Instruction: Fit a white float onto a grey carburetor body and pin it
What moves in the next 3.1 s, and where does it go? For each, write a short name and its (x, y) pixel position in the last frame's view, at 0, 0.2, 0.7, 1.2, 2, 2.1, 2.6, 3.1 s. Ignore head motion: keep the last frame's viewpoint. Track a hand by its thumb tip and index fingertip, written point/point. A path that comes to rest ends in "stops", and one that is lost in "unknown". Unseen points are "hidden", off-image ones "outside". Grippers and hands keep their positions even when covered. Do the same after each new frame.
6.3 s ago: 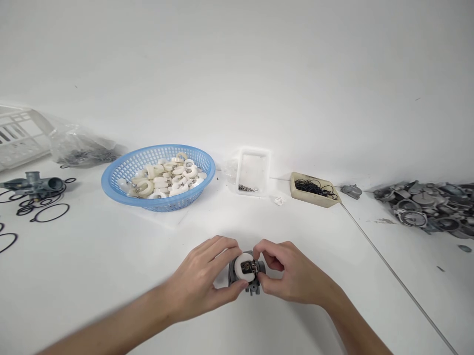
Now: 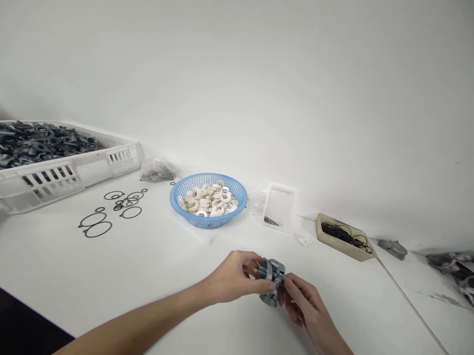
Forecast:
grey carburetor body: (271, 280) (261, 286) (246, 286) (243, 285) (245, 288) stops
left hand: (274, 288)/(271, 279) (260, 303)/(256, 282) (249, 310)/(243, 281) (234, 308)/(235, 273) (229, 310)/(222, 275) (226, 313)/(211, 281) (234, 319)/(240, 273) (225, 306)/(240, 279)
right hand: (284, 279)/(282, 303) (287, 285)/(272, 293) (274, 301)/(269, 287) (257, 308)/(265, 299) (264, 305)/(266, 300) (263, 308)/(267, 304) (263, 313)/(274, 305) (260, 314)/(261, 290)

